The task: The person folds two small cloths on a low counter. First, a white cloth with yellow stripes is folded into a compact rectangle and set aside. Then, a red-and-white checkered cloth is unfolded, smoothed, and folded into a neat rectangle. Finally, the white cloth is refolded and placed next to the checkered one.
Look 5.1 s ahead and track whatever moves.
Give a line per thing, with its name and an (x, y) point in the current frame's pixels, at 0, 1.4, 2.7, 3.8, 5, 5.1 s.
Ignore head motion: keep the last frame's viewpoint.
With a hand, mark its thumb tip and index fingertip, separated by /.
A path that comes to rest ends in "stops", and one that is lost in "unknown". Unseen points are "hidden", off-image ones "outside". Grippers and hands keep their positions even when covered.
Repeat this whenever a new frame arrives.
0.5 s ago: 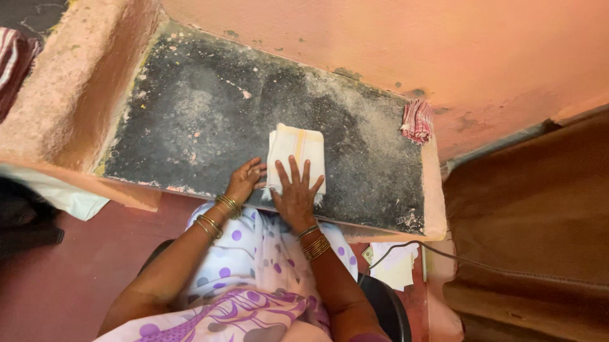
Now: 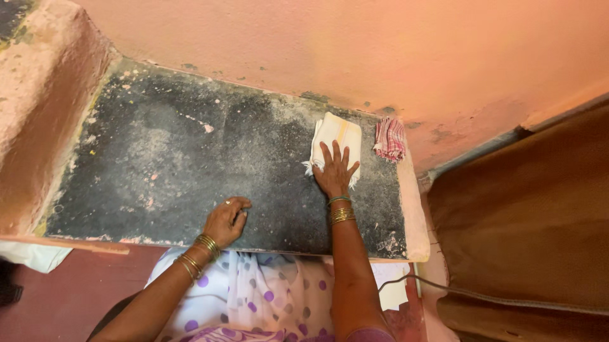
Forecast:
white cloth with yellow stripes: (336, 146) (352, 123) (345, 127) (347, 123) (347, 131) (347, 131)
red-and-white checkered cloth: (389, 139) (389, 139) (389, 139) (389, 139) (391, 158) (390, 166)
right hand: (314, 169)/(322, 145) (358, 128)/(374, 119) (373, 139)/(376, 126) (332, 148)/(334, 124) (391, 172)/(391, 167) (392, 181)/(391, 177)

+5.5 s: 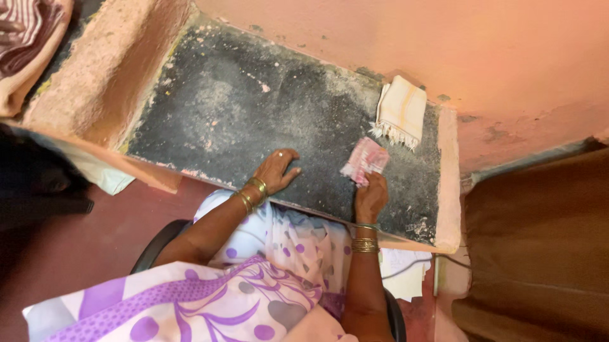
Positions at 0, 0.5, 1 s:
red-and-white checkered cloth: (365, 161) (306, 150) (319, 163)
left hand: (298, 169)/(296, 156) (285, 159)/(277, 143) (269, 142)/(275, 135)
right hand: (366, 183)/(366, 174) (329, 170)/(328, 163) (359, 173)/(357, 167)

